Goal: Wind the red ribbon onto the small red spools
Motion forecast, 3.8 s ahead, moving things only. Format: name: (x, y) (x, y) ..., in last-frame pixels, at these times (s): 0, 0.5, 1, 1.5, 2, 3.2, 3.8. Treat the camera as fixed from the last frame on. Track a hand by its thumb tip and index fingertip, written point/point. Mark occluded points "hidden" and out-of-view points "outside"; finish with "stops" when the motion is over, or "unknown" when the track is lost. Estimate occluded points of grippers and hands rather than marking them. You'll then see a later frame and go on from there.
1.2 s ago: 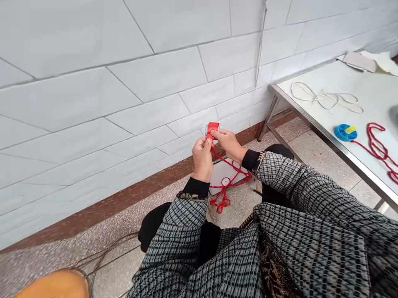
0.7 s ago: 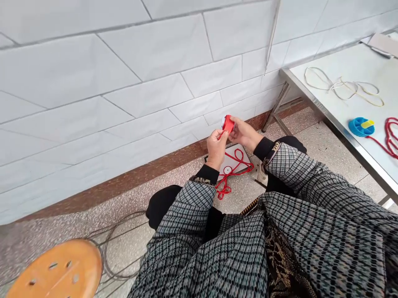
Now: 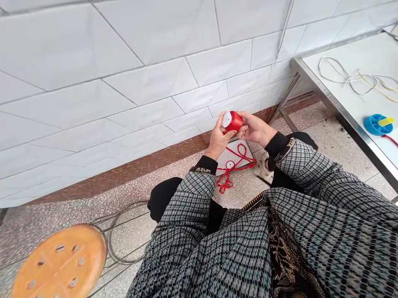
small spool of red ribbon: (233, 122) (229, 118) (238, 115) (234, 120) (234, 127) (235, 119) (234, 127)
left hand: (240, 128)/(227, 113) (233, 121)/(228, 118) (236, 125)/(232, 131) (237, 129)/(228, 118) (238, 140)/(230, 112) (235, 127)/(230, 128) (238, 139)/(232, 115)
right hand: (234, 113)/(234, 117) (227, 117)/(230, 124) (240, 107)/(243, 111) (237, 113)/(241, 116) (237, 119)/(240, 122) (238, 110)/(242, 114) (237, 118)/(240, 122)

